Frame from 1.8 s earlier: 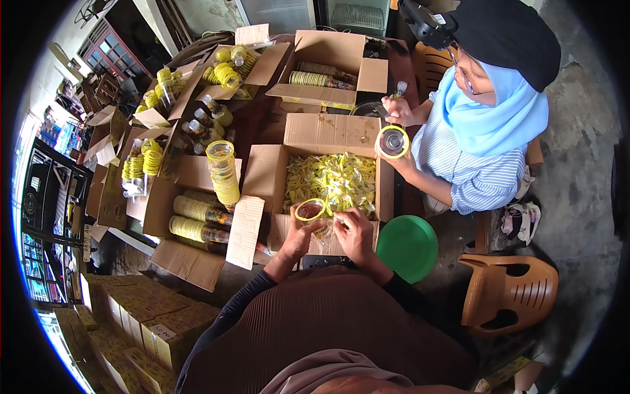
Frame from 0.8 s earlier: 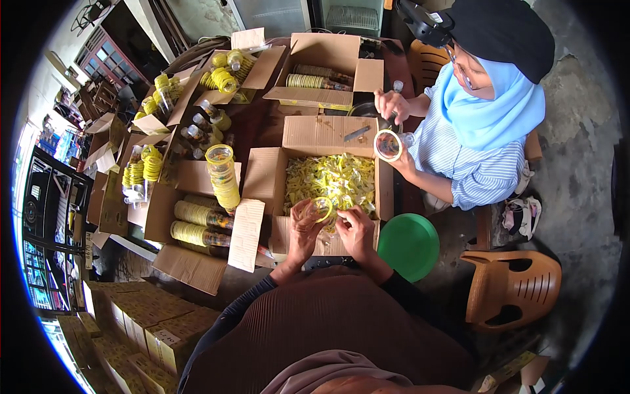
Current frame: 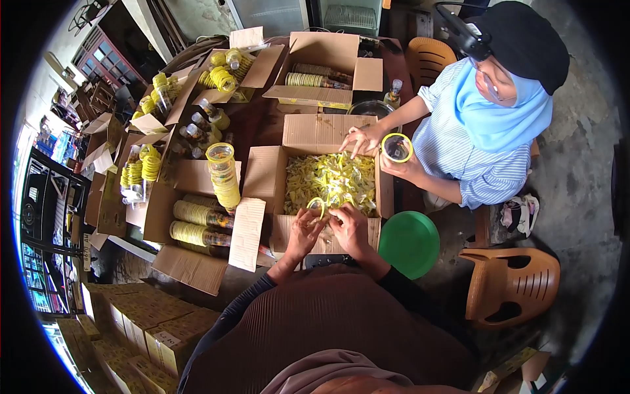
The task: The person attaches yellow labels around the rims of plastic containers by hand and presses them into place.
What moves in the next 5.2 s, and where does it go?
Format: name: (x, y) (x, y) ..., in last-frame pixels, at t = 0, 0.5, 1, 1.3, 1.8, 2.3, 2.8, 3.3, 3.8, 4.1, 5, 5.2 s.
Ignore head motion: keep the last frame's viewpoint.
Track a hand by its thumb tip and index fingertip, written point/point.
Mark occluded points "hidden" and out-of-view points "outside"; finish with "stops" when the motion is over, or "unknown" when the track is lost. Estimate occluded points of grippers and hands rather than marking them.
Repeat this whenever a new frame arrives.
clear plastic container with yellow rim: (314, 211) (314, 212) (314, 216) (315, 215) (319, 217) (314, 211) (314, 210) (321, 211) (323, 210) (322, 212) (304, 201) (302, 210)
small flat metal blade: hidden hidden hidden hidden hidden (338, 216) (338, 202) (341, 205) (342, 209) (342, 212) (326, 208) (326, 208)
left hand: (323, 218)/(323, 211) (317, 215)/(318, 211) (322, 222)/(319, 219) (319, 219)/(317, 216) (326, 225)/(325, 222) (320, 218)/(319, 212) (320, 220)/(322, 212) (327, 223)/(327, 215) (335, 219)/(320, 196) (330, 221)/(318, 191) (312, 216)/(288, 184) (313, 218)/(287, 184)
right hand: (333, 217)/(332, 208) (330, 220)/(329, 211) (332, 215)/(332, 209) (331, 221)/(330, 214) (333, 220)/(333, 214) (339, 217)/(341, 211) (340, 212)/(341, 207) (342, 217)/(343, 210) (343, 219)/(341, 216) (343, 221)/(339, 219) (332, 216)/(334, 211) (330, 216)/(332, 211)

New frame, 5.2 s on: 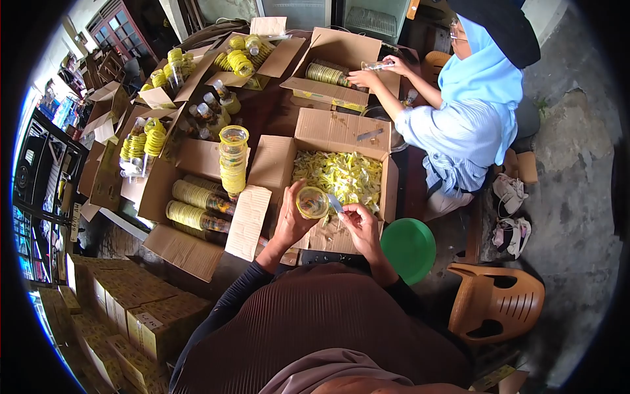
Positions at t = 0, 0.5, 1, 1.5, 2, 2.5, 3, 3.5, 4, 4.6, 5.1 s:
left hand: (322, 213)/(300, 176) (321, 215)/(295, 184) (321, 220)/(309, 189) (326, 222)/(314, 186) (318, 224)/(317, 201) (308, 222)/(320, 211) (313, 224)/(325, 212) (322, 219)/(310, 200) (328, 222)/(312, 197) (326, 215)/(303, 197) (322, 220)/(308, 193)
right hand: (339, 213)/(342, 208) (337, 211)/(337, 209) (341, 215)/(337, 213) (350, 208)/(350, 205) (349, 210)/(351, 207) (345, 227)/(344, 219) (345, 223)/(345, 217) (348, 209)/(350, 205) (344, 213)/(346, 210) (340, 221)/(343, 219) (343, 221)/(343, 215)

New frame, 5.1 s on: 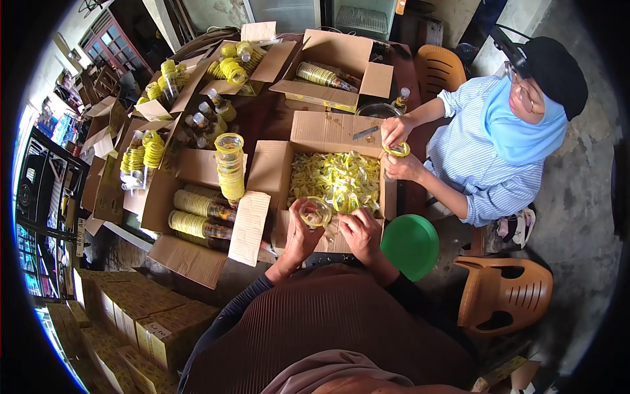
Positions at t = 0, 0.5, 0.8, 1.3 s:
left hand: (321, 221)/(305, 196) (320, 224)/(307, 193) (326, 227)/(314, 195) (328, 230)/(321, 195)

